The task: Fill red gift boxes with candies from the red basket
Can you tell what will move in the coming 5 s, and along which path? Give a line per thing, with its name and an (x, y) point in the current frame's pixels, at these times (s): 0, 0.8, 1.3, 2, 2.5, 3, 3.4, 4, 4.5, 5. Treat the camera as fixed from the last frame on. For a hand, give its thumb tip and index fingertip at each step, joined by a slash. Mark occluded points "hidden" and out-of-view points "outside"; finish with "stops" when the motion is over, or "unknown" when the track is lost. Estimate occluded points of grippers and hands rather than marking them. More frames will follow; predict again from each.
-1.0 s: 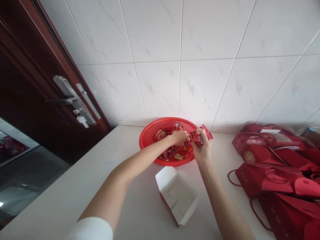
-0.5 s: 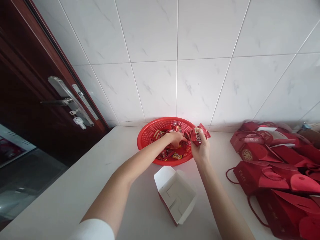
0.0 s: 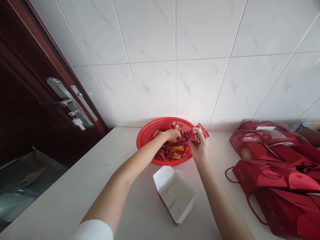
large red snack packet with gold characters: (200, 133) (200, 133) (199, 132) (200, 132) (200, 132) (200, 132) (199, 132) (200, 132) (194, 133) (193, 131)
small red and white candy: hidden hidden hidden hidden hidden hidden hidden (158, 141) (169, 133) (172, 134)
bunch of red candies with white lettering: (194, 136) (194, 136) (193, 136) (193, 136) (194, 136) (194, 136) (193, 135) (193, 136) (189, 138) (188, 139)
left hand: (174, 140)/(180, 143) (186, 152)/(188, 148) (180, 148)/(184, 147) (174, 139)/(181, 134) (171, 139)/(178, 136) (153, 146)/(158, 146) (152, 152)/(158, 145) (162, 145)/(162, 142) (171, 132)/(172, 125) (168, 132)/(172, 127)
right hand: (197, 128)/(198, 129) (197, 127)/(197, 130) (197, 128)/(197, 129) (196, 128)/(196, 129) (196, 128)/(196, 129) (195, 128)/(196, 129) (195, 128)/(196, 128) (195, 129)/(196, 129) (186, 131)/(185, 128) (185, 134)/(184, 129)

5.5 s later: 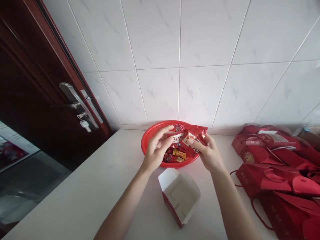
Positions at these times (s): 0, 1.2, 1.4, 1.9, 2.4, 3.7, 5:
large red snack packet with gold characters: (197, 135) (199, 137) (196, 137) (193, 142) (184, 175) (191, 147) (203, 140)
small red and white candy: (177, 138) (168, 146) (168, 147) (168, 152) (161, 170) (185, 208) (185, 208)
bunch of red candies with white lettering: (193, 142) (196, 146) (193, 146) (195, 150) hidden (196, 157) (187, 195)
left hand: (173, 137)/(175, 129) (180, 146)/(180, 142) (181, 147)/(180, 143) (181, 154)/(182, 149) (168, 175)/(173, 179) (189, 165)/(187, 163) (179, 187)/(183, 198)
right hand: (189, 139)/(187, 132) (192, 133)/(191, 134) (188, 135)/(188, 133) (184, 147)/(186, 138) (182, 197)/(183, 181) (183, 154)/(183, 143) (193, 135)/(197, 134)

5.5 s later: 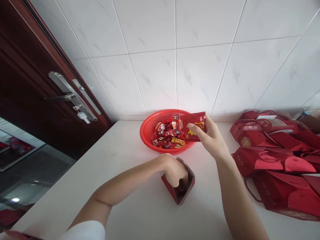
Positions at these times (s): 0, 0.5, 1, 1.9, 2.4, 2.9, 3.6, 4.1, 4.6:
small red gift box with white interior: (179, 182) (178, 181) (184, 183) (182, 176) (183, 176) (180, 178) stops
large red snack packet with gold characters: (194, 127) (193, 127) (189, 131) (185, 137) (182, 156) (184, 175) (181, 174) (179, 175) (183, 177)
left hand: (172, 182)/(175, 192) (171, 178)/(179, 174) (167, 173)/(178, 172) (175, 180)/(180, 154) (170, 176)/(179, 162) (170, 179)/(181, 153) (170, 180)/(178, 151) stops
right hand: (189, 122)/(189, 120) (195, 126)/(189, 122) (191, 127)/(188, 123) (186, 133)/(184, 133) (185, 152)/(179, 147) (190, 166)/(183, 168) (192, 172)/(190, 180) (190, 182)/(191, 188) (196, 180)/(190, 178)

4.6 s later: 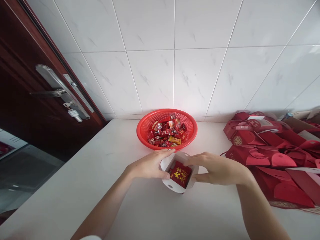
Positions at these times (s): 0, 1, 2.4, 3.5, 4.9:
small red gift box with white interior: (178, 173) (179, 173) (185, 172) (192, 167) (196, 171)
left hand: (170, 178)/(176, 149) (179, 173)/(181, 161) (183, 171)/(184, 157) (190, 178)/(188, 155) (194, 184)/(192, 152)
right hand: (193, 177)/(188, 175) (189, 173)/(185, 173) (191, 167)/(187, 165) (195, 175)/(194, 153) (198, 164)/(198, 168)

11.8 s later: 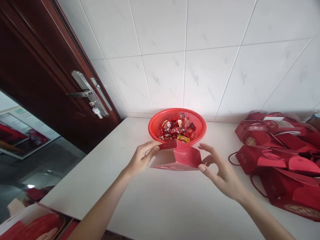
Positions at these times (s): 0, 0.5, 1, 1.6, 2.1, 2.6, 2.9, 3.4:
red floral gift box: (177, 157) (179, 161) (179, 161) (179, 160) (180, 158) (182, 162) stops
left hand: (161, 146)/(167, 147) (169, 153)/(173, 156) (165, 162)/(174, 169) (169, 151)/(179, 147) (173, 154)/(174, 148) (173, 142)/(172, 145) (168, 133)/(169, 131) (166, 137)/(167, 136)
right hand: (199, 162)/(197, 147) (187, 159)/(183, 147) (190, 159)/(181, 152) (190, 155)/(181, 148) (186, 138)/(185, 139) (186, 140)/(185, 143) (198, 132)/(195, 138) (196, 135)/(193, 138)

